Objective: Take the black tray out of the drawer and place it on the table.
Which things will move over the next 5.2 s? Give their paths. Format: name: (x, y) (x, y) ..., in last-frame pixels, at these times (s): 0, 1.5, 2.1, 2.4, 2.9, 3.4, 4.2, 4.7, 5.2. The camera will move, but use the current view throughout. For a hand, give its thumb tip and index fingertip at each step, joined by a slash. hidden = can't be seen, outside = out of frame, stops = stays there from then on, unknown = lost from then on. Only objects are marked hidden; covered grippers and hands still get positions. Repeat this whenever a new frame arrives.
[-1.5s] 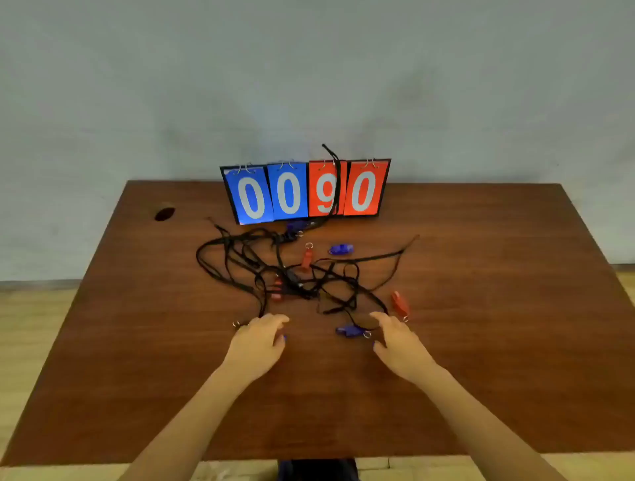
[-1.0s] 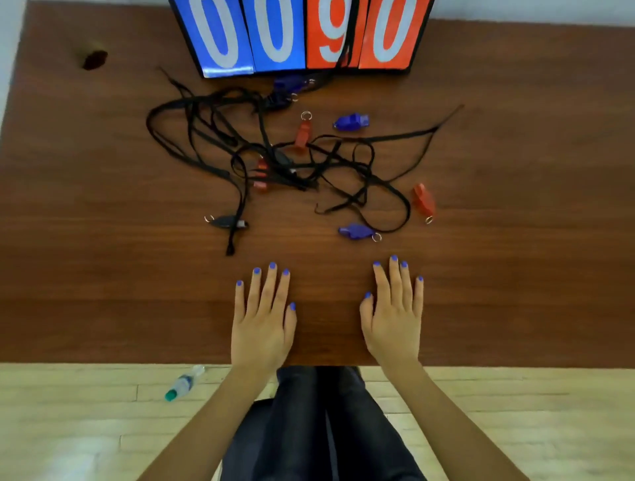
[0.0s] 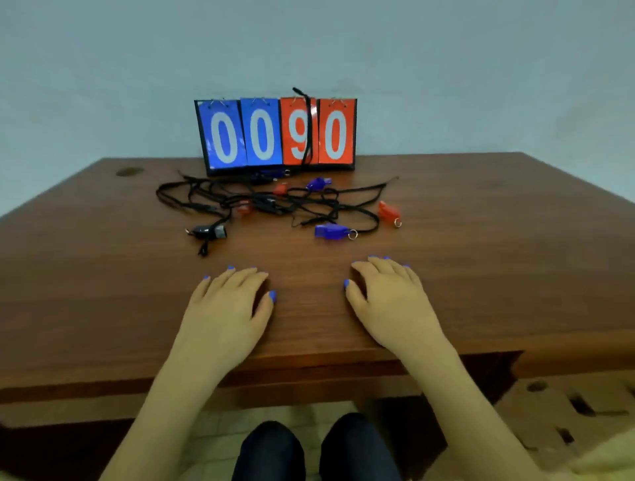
wooden desk drawer: (575, 402) outside outside outside stops
left hand: (273, 289)/(270, 264) (467, 352)/(440, 308) outside outside outside outside outside outside/(612, 418) outside
right hand: (347, 276)/(350, 254) outside/(628, 456) outside outside (573, 440)/(609, 467) outside outside outside outside

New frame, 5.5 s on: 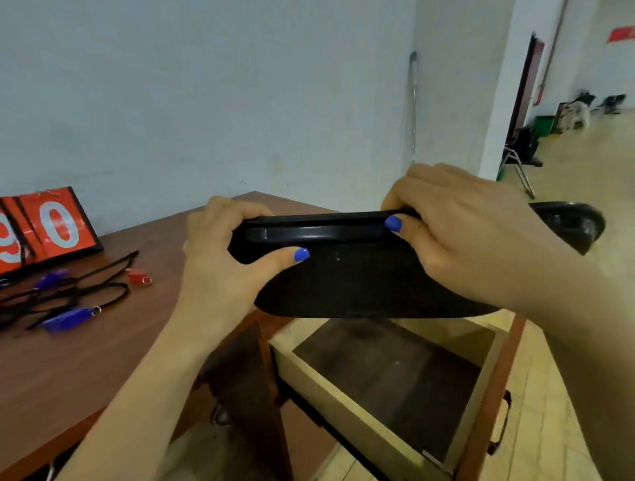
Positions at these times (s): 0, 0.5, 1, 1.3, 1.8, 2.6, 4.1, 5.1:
wooden desk drawer: (397, 377) (397, 377) (397, 377) hidden hidden hidden (373, 368) (329, 318)
black plastic tray: (407, 263) (85, 294) outside outside (50, 356) stops
left hand: (302, 250)/(281, 226) outside outside outside outside outside (206, 376)/(207, 335) (216, 366)/(207, 332)
right hand: (387, 213)/(378, 214) (58, 232)/(48, 238) outside outside (62, 395)/(53, 397) (65, 362)/(62, 369) (371, 376)/(371, 389) (311, 303)/(332, 290)

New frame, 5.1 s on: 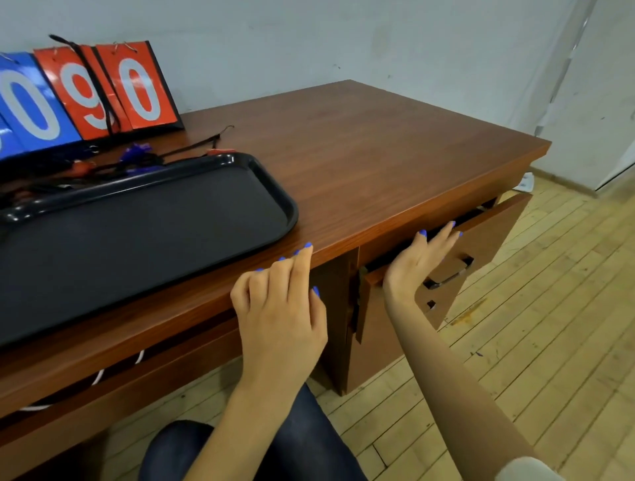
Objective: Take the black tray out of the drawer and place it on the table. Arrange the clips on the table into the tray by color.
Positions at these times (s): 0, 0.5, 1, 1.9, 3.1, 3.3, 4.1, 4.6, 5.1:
wooden desk drawer: (442, 258) (436, 248) (402, 231) hidden hidden hidden hidden hidden hidden
red whistle with ring: (220, 152) (220, 152) (220, 152) (220, 152) (220, 152) (220, 152) (207, 149) (155, 106) (171, 120)
left hand: (308, 291)/(300, 248) (311, 291)/(303, 246) (156, 179)/(168, 166) (28, 210)/(20, 192) outside outside outside (18, 196)/(2, 172) (21, 203)/(19, 185)
right hand: (424, 235)/(452, 223) (397, 248)/(421, 240) (225, 128)/(224, 62) (95, 172)/(111, 151) (120, 162)/(126, 166) (139, 136)/(146, 138) (215, 141)/(224, 139) (152, 106)/(178, 105) (166, 123)/(185, 120)

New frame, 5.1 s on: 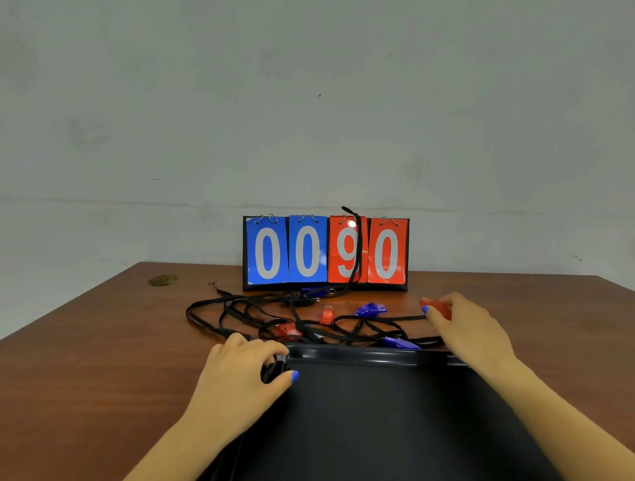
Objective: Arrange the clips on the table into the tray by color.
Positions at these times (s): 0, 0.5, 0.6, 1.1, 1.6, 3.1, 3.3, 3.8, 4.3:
red whistle with ring: (437, 307) (345, 364) (342, 367) (334, 375) (337, 385) (308, 371) stops
left hand: (303, 365)/(298, 335) (297, 354)/(291, 330) (297, 352)/(291, 332) (276, 342)/(289, 328) (293, 360)/(299, 334) stops
right hand: (424, 305)/(437, 302) (325, 356)/(341, 361) (322, 360)/(334, 360) (340, 357)/(328, 336) (328, 376)/(330, 366) (303, 371)/(294, 337) (303, 370)/(293, 338) (307, 366)/(294, 334) (310, 363)/(300, 320)

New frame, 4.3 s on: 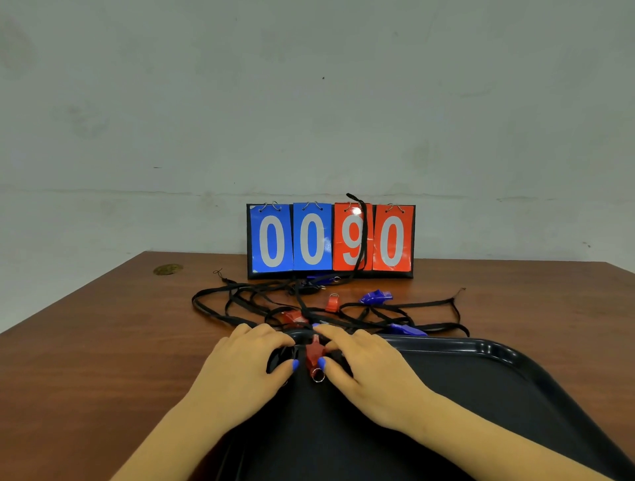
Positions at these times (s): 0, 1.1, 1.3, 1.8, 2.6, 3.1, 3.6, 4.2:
red whistle with ring: (293, 317) (291, 317) (285, 317) (275, 298) (359, 364) (365, 374) (362, 371) (358, 367)
blue whistle with ring: (408, 330) (404, 327) (408, 322) (416, 321) (387, 334) (393, 345) (393, 353) (391, 365)
left hand: (303, 350)/(305, 323) (272, 321)/(304, 310) (281, 322)/(297, 312) (284, 293)/(279, 284) (379, 353)/(373, 332) (390, 358)/(380, 343) (346, 337)/(362, 336) (375, 362)/(380, 339)
right hand: (317, 350)/(307, 308) (396, 317)/(390, 314) (404, 314)/(396, 313) (407, 318)/(405, 323) (367, 319)/(365, 311) (371, 324)/(368, 324) (370, 338)/(365, 330) (365, 343)/(361, 337)

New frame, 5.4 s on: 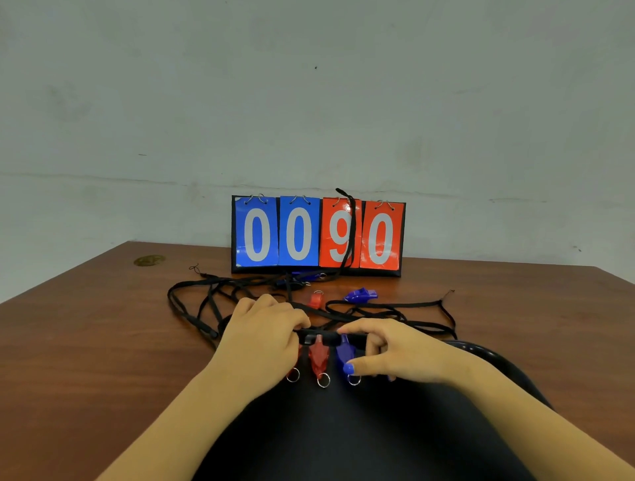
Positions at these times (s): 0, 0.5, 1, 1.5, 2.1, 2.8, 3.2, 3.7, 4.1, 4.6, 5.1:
black whistle with ring: (299, 314) (299, 314) (299, 314) (303, 313) (292, 311) (266, 289) (274, 302) (287, 299) (255, 284) (383, 377) (392, 376)
blue whistle with ring: (360, 297) (360, 297) (360, 297) (360, 297) (355, 294) (392, 276) (396, 285) (431, 316) (416, 328) (422, 346) (422, 354)
left hand: (299, 313)/(318, 306) (274, 296)/(293, 288) (278, 290)/(294, 281) (290, 305)/(309, 308) (299, 309)/(307, 304) (271, 280)/(278, 281) (283, 285)/(272, 274) (281, 306)/(312, 268) (245, 271)/(272, 240) (394, 346)/(407, 308) (388, 345)/(415, 332)
right hand: (342, 363)/(330, 327) (337, 357)/(330, 325) (354, 317)/(349, 302) (342, 331)/(342, 309) (358, 294)/(352, 281) (393, 276)/(399, 265) (390, 285)/(388, 272) (427, 319)/(422, 304) (414, 330)/(405, 316) (408, 337)/(415, 342) (410, 346)/(416, 348)

